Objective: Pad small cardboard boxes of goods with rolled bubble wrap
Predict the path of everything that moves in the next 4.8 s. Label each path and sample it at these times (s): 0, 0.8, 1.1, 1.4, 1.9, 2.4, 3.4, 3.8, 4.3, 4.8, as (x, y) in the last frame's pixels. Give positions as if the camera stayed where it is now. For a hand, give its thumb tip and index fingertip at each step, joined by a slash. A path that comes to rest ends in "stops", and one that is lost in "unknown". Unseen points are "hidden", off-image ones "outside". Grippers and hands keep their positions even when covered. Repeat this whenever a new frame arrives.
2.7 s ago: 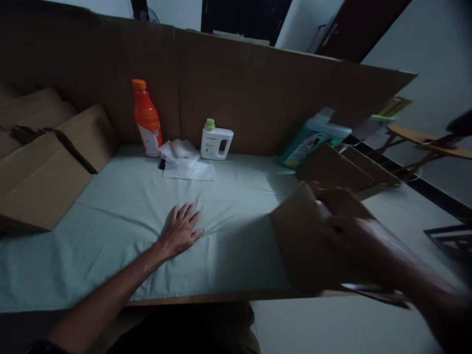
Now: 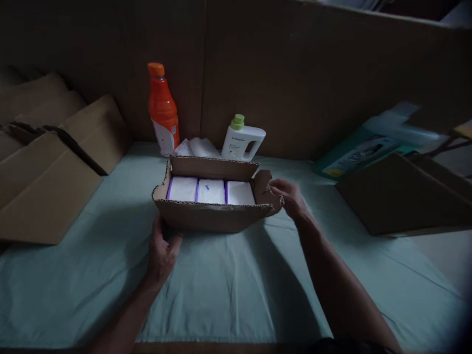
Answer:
cardboard box of white and purple packs: (214, 199) (221, 184) stops
bubble wrap strip: (208, 177) (208, 177) (208, 177) (208, 177) (297, 239) (280, 261) (237, 299) (213, 258) (211, 251) (213, 252)
left hand: (179, 229)/(166, 208) (192, 208)/(186, 188) (195, 201)/(189, 180) (181, 253)/(181, 231) (202, 321)/(208, 297) (195, 306)/(202, 283) (200, 279)/(207, 283) (171, 283)/(185, 272) (195, 274)/(201, 248) (183, 274)/(193, 261)
right hand: (276, 191)/(275, 195) (234, 210)/(237, 193) (242, 208)/(244, 192) (260, 243)/(261, 226) (285, 247)/(280, 238) (303, 246)/(303, 249) (280, 298)/(267, 293) (255, 279)/(245, 266) (228, 271)/(224, 249) (251, 272)/(240, 266)

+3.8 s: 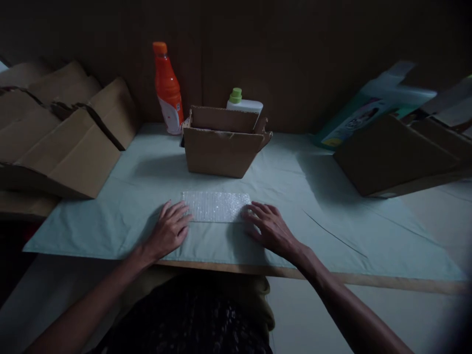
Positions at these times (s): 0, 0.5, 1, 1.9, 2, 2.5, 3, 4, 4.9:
bubble wrap strip: (216, 206) (215, 205) (217, 205) (218, 212) (217, 217) (217, 217) (220, 214) (225, 176) (226, 130)
left hand: (184, 221)/(194, 216) (202, 221)/(207, 204) (193, 220)/(201, 212) (192, 203)/(193, 191) (192, 195)/(188, 179) (193, 170)/(182, 149) (195, 229)/(201, 215) (187, 193)/(198, 189) (207, 129)/(201, 127)
right hand: (250, 222)/(243, 214) (229, 220)/(226, 204) (248, 218)/(239, 216) (251, 195)/(247, 190) (252, 192)/(250, 185) (242, 174)/(243, 163) (245, 218)/(239, 210) (260, 199)/(249, 192) (253, 131)/(253, 131)

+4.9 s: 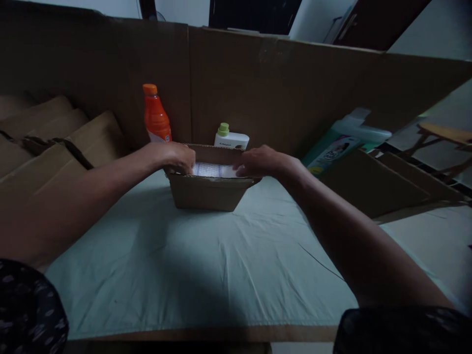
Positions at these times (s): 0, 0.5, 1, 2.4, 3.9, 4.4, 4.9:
cardboard box of white and purple packs: (212, 180) (213, 179) (222, 195) (122, 144) (116, 148) stops
cardboard box with red bag: (387, 185) (387, 185) (387, 185) hidden (351, 204) (279, 221) (271, 216)
bubble wrap strip: (214, 171) (120, 126) stops
left hand: (195, 165)/(189, 163) (188, 183)/(182, 165) (199, 210)/(177, 180) (142, 173)/(122, 170) (158, 212)/(149, 195) (186, 234)/(179, 211) (243, 255)/(221, 225)
right hand: (241, 168)/(241, 169) (237, 192)/(241, 178) (244, 206)/(248, 196) (146, 184)/(137, 176) (345, 194)/(356, 201) (340, 186)/(338, 185) unknown

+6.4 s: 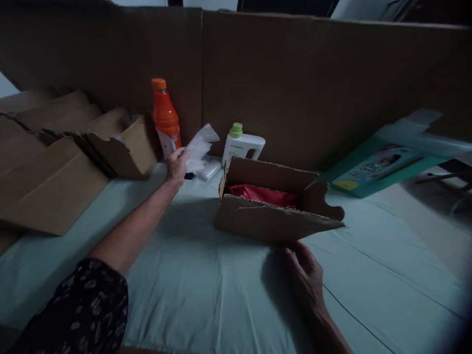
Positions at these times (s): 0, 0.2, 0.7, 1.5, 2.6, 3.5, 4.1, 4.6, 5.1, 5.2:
cardboard box with red bag: (273, 205) (273, 205) (273, 205) (273, 205) (273, 205) (258, 205) (223, 201) (207, 211) stops
bubble wrap strip: (201, 144) (181, 189) (162, 311) (186, 282) (206, 290) (188, 278) stops
bubble wrap strip: (195, 155) (178, 208) (159, 318) (148, 296) (126, 254) (109, 261) (109, 261) (109, 261) (106, 263) (101, 266)
left hand: (189, 147)/(191, 148) (167, 189)/(167, 193) (171, 257)/(175, 247) (147, 258)/(160, 236) (133, 245)/(146, 226) (212, 230)/(211, 199) (190, 219)/(189, 191) (181, 250)/(184, 251) (105, 246)/(102, 245) (96, 245)/(90, 246)
right hand: (285, 248)/(285, 240) (285, 246)/(287, 237) (206, 278)/(195, 271) (236, 251)/(240, 251) (257, 278)/(264, 263) (276, 240)/(291, 223) (250, 224)/(255, 212) (249, 258)/(250, 256) (215, 264)/(213, 250) (209, 269)/(207, 255)

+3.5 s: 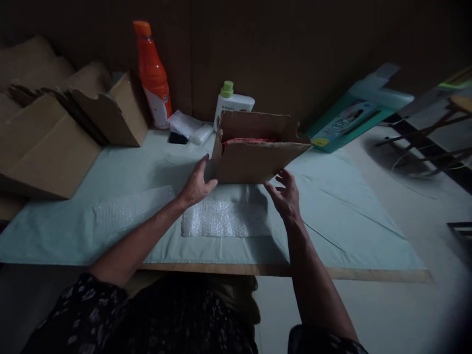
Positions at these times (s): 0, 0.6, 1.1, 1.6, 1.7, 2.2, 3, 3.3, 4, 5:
cardboard box with red bag: (254, 149) (227, 144) (216, 148) stops
bubble wrap strip: (225, 218) (225, 218) (225, 218) (225, 218) (225, 218) (225, 218) (225, 218) (219, 201) (192, 210) (190, 211)
bubble wrap strip: (134, 209) (134, 209) (134, 209) (127, 213) (125, 213) (139, 266) (186, 208) (189, 209) (168, 255) (173, 243)
left hand: (215, 181)/(211, 156) (194, 174)/(190, 150) (188, 201)/(191, 201) (121, 203)/(117, 203) (113, 201)/(108, 203) (121, 254)/(111, 253) (173, 195)/(174, 186) (176, 202)/(177, 203) (165, 251)/(167, 221) (165, 245)/(159, 251)
right hand: (267, 182)/(279, 171) (246, 173)/(249, 165) (245, 200)/(245, 200) (218, 208)/(215, 199) (214, 212)/(211, 203) (169, 232)/(168, 216) (228, 195)/(237, 184) (234, 197)/(241, 183) (201, 270)/(182, 249) (181, 245)/(187, 256)

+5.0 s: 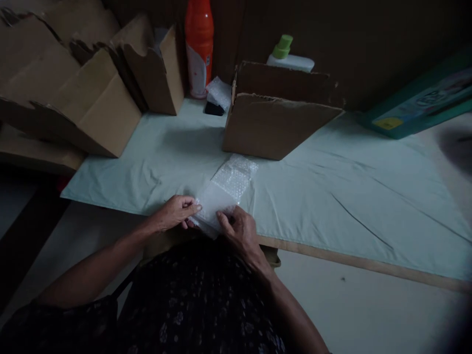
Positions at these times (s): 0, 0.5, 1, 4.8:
bubble wrap strip: (232, 181) (235, 186) (239, 192) (239, 192)
bubble wrap strip: (212, 208) (214, 212) (224, 217) (224, 217)
left hand: (206, 209)/(198, 214) (206, 213)/(199, 200) (261, 263)/(260, 252) (242, 265)/(250, 260)
right hand: (219, 211)/(223, 223) (213, 228)/(221, 211) (253, 315)/(242, 309) unknown

